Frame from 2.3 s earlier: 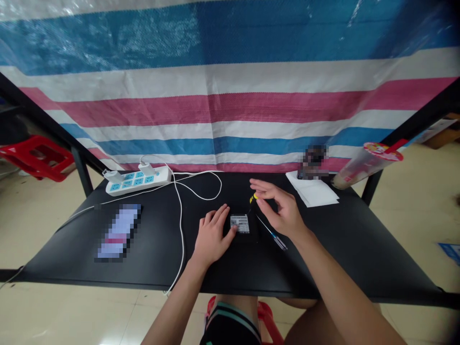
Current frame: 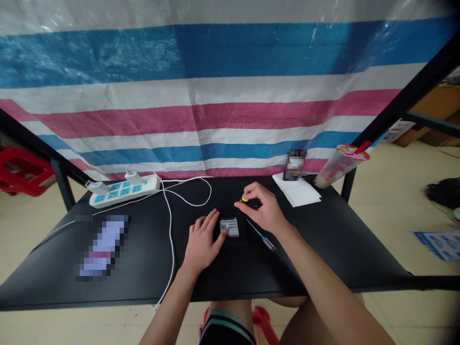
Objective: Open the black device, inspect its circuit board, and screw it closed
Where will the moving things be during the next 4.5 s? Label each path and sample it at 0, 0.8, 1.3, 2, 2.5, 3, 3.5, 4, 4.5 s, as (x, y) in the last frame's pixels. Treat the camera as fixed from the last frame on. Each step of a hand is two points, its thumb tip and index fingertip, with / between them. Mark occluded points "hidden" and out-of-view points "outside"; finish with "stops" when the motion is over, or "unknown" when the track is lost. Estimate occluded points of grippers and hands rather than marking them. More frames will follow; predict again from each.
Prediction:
black and yellow screwdriver: (244, 202) (244, 202) (239, 203) (241, 200) (233, 203) (236, 203) (236, 204) (241, 201) (238, 200)
left hand: (224, 230)/(220, 212) (226, 232)/(221, 213) (228, 234)/(221, 213) (229, 236)/(221, 212) (226, 234)/(220, 214) (224, 232)/(220, 214) (223, 232)/(220, 213) (223, 231)/(221, 213) (230, 238)/(221, 213)
right hand: (240, 204)/(244, 201) (240, 205)/(244, 203) (239, 208)/(238, 200) (238, 206)/(241, 198) (237, 207)/(235, 202) (233, 205)/(232, 200) (231, 205)/(234, 202) (236, 203)/(235, 198) (237, 206)/(233, 198)

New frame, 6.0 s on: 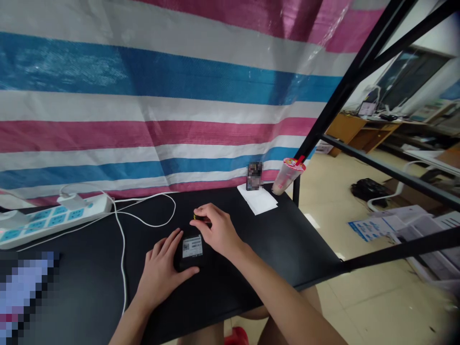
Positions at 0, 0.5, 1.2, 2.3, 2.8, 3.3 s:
black and yellow screwdriver: (197, 218) (205, 215) (196, 218) (204, 212) (200, 217) (205, 221)
left hand: (194, 264)/(183, 232) (193, 263)/(183, 232) (193, 264)/(183, 232) (199, 241)/(188, 214) (206, 224)/(203, 219) (208, 225)/(206, 221)
right hand: (191, 223)/(194, 216) (200, 219)/(196, 210) (192, 223)/(193, 215) (200, 219)/(203, 197) (271, 176)/(306, 174) (283, 167)/(314, 157)

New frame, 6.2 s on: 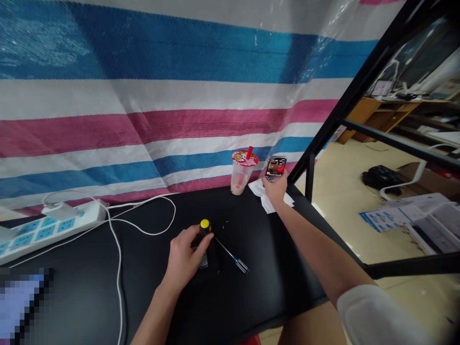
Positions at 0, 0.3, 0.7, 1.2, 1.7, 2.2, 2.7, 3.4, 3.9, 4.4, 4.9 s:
black smartphone playing video: (275, 169) (286, 168) (286, 179) (268, 179) (265, 178) (272, 178) (266, 180) stops
right hand: (264, 177)/(280, 168) (276, 178)/(294, 166) (291, 189)/(293, 171) (277, 186)/(271, 172) (273, 184)/(266, 171) (278, 186)/(275, 172) (271, 189)/(270, 173) (276, 184)/(271, 171) (274, 183)/(266, 171) (273, 183)/(265, 170) (272, 186)/(267, 169)

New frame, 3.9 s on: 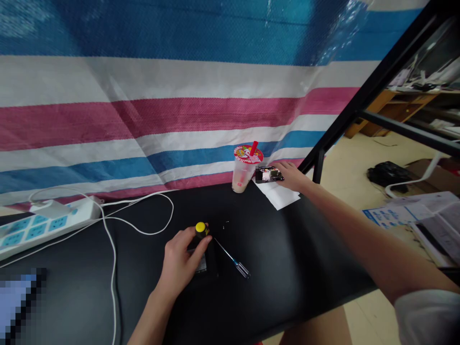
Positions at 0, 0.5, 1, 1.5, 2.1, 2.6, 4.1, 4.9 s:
right hand: (278, 180)/(270, 167) (277, 180)/(269, 166) (275, 183)/(271, 166) (275, 184)/(274, 166) (275, 184)/(274, 167) (273, 182)/(272, 165) (266, 181)/(270, 164) (230, 168)/(263, 154)

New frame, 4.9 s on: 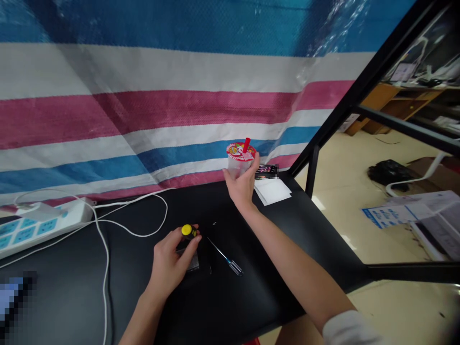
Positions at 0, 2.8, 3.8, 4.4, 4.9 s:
black and yellow screwdriver: (188, 235) (182, 226) (184, 230) (186, 232) (192, 231)
plastic drink cup with red straw: (239, 163) outside (311, 166) (305, 164) (306, 164)
right hand: (225, 168)/(259, 153) outside/(423, 317) (300, 167)/(323, 156) (294, 165)/(320, 154) (280, 206)/(296, 194)

